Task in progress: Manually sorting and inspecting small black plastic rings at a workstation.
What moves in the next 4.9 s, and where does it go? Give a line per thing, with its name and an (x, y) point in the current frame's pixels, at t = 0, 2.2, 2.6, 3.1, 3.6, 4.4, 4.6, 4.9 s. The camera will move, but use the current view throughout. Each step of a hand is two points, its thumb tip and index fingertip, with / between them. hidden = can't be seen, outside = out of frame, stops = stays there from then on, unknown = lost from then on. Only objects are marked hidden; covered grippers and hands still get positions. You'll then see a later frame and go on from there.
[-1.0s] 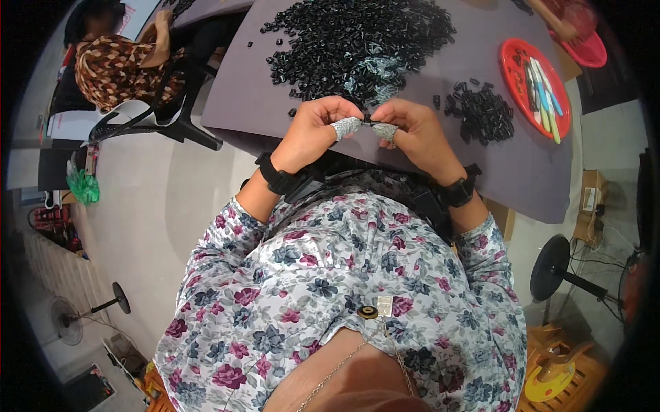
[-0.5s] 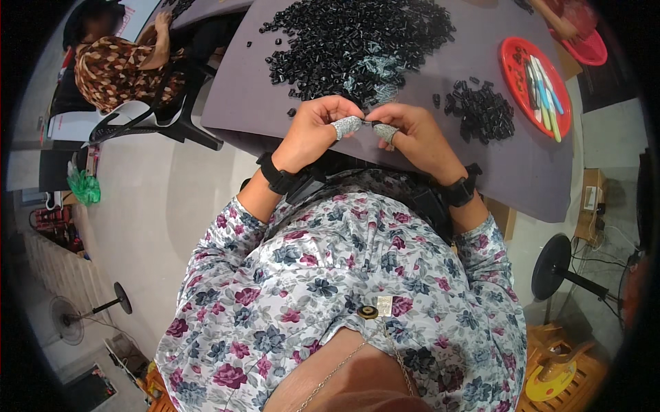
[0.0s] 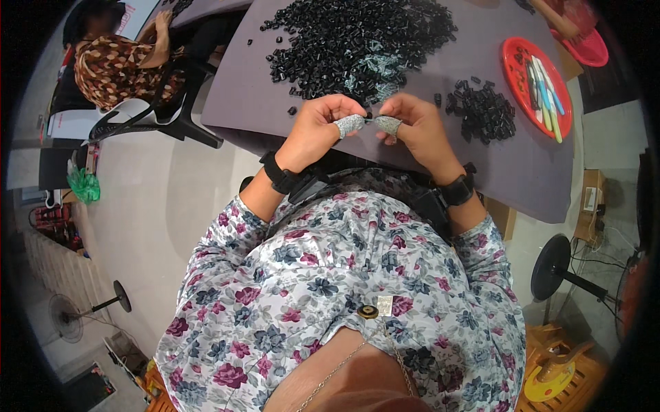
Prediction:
small black plastic ring: (368, 116) hidden hidden hidden hidden (438, 100) stops
left hand: (358, 122)/(364, 115) (364, 136)/(373, 119) (364, 141)/(376, 127) (328, 103)/(336, 89) (305, 117)/(309, 102) (305, 119)/(315, 103) (311, 116)/(317, 102) (314, 113)/(317, 103)
right hand: (384, 123)/(378, 116) (376, 147)/(370, 130) (367, 154)/(376, 140) (402, 134)/(413, 127) (446, 124)/(439, 104) (368, 112)/(362, 110) (370, 110)/(369, 112) (377, 120)/(379, 114)

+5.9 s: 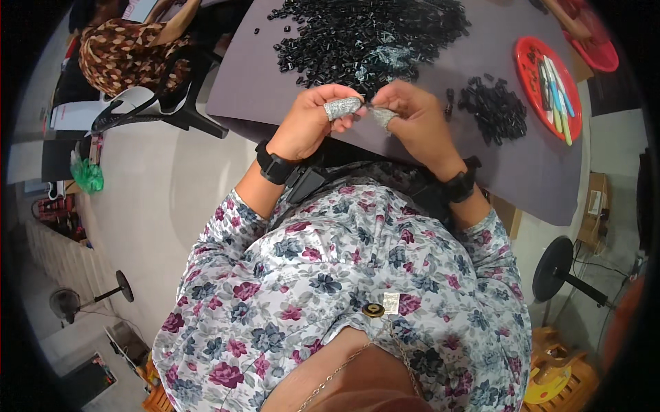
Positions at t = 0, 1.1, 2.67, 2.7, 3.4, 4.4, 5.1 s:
small black plastic ring: (366, 105) (367, 105) (367, 116) (367, 116) (374, 112) (379, 113) (384, 112)
left hand: (350, 101)/(358, 97) (352, 103)/(361, 100) (352, 115)/(362, 114) (352, 115)/(362, 114) (358, 107)/(366, 105) (365, 111)/(374, 110) (370, 115)/(381, 112)
right hand: (385, 117)/(375, 104) (376, 117)/(373, 104) (392, 115)/(386, 104) (392, 115)/(385, 104) (391, 123)/(384, 109) stops

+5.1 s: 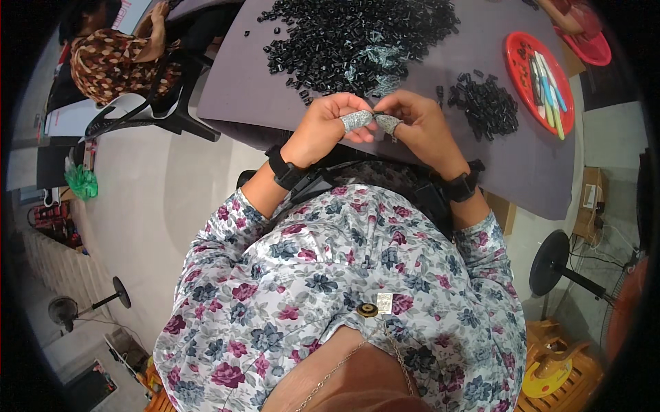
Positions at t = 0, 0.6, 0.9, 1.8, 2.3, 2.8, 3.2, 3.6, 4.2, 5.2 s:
small black plastic ring: (373, 112) hidden hidden hidden hidden hidden hidden (426, 80) stops
left hand: (360, 115)/(371, 112) (348, 128)/(367, 120) (338, 131)/(368, 108) (352, 141)/(388, 100) (347, 143)/(378, 109) (349, 141)/(382, 89) (354, 136)/(382, 97) (350, 131)/(364, 90) (321, 110)/(334, 90) (316, 108)/(330, 88)
right hand: (383, 123)/(376, 111) (392, 131)/(371, 118) (376, 126)/(357, 120) (378, 131)/(375, 132) (375, 133)/(372, 132) (376, 126)/(368, 122) (378, 126)/(370, 119) (394, 113)/(390, 102) (391, 108)/(366, 87) (394, 105)/(373, 91)

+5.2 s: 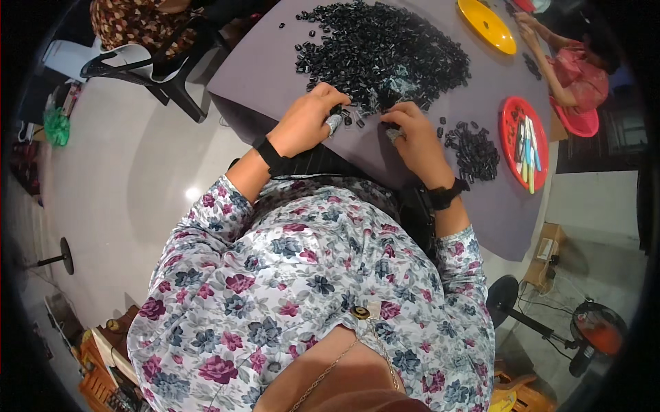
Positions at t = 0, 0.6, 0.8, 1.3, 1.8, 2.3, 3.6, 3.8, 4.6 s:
left hand: (327, 119)/(346, 105) (330, 111)/(341, 104) (334, 104)/(340, 99) (331, 95)/(341, 89) (322, 99)/(334, 89) (323, 108)/(340, 97) (353, 101)/(362, 103) (356, 103)/(365, 105) (357, 106)/(367, 107)
right hand: (397, 136)/(384, 119) (364, 116)/(355, 112) (359, 114)/(353, 109) (369, 116)/(364, 105) (381, 121)/(375, 110) (389, 124)/(379, 110) (383, 129)/(381, 119) (378, 130)/(376, 121) (378, 125)/(377, 115)

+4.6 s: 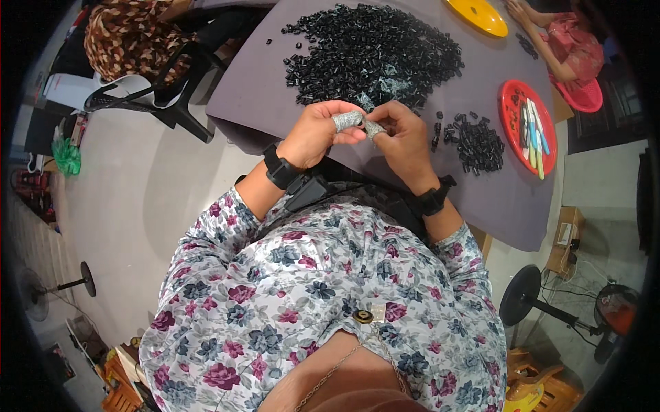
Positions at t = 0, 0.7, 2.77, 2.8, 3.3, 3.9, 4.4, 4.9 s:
small black plastic ring: (363, 123) (361, 119) (347, 122) (349, 122) (358, 132) (368, 142) hidden hidden
left hand: (350, 112)/(361, 113) (348, 109)/(357, 110) (334, 119)/(341, 116) (336, 120)/(342, 117) (346, 130)/(353, 127) (356, 145)/(366, 140) (342, 148)/(359, 142) (341, 146)/(357, 139)
right hand: (373, 129)/(371, 119) (372, 131)/(370, 120) (372, 132)/(365, 119) (372, 132)/(365, 118) (375, 140)/(364, 126) (384, 149)/(373, 136) (377, 153)/(364, 143) (375, 148)/(360, 138)

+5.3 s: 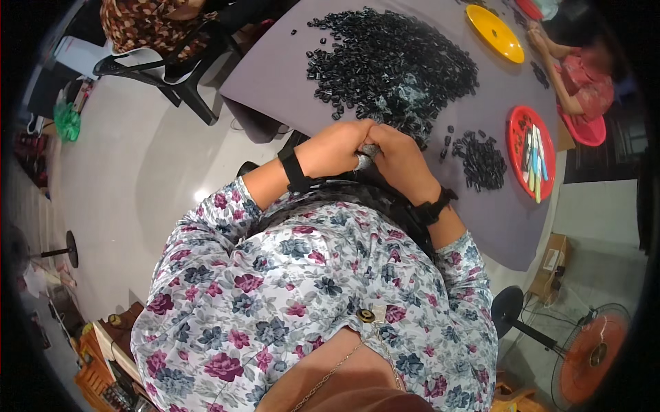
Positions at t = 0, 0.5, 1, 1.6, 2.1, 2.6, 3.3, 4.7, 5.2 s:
left hand: (352, 152)/(375, 130) (351, 154)/(391, 118) (355, 150)/(385, 124) (339, 128)/(352, 113) (332, 127)/(350, 114) (333, 127)/(352, 115) (339, 125)/(351, 112) (330, 109)/(348, 101) (333, 107)/(348, 101)
right hand: (379, 148)/(365, 138) (375, 150)/(367, 143) (370, 145)/(369, 141) (450, 150)/(447, 136) (412, 137)/(415, 121) (418, 131)/(414, 117) (396, 139)/(389, 130) (403, 153)/(402, 141) (406, 156)/(405, 144)

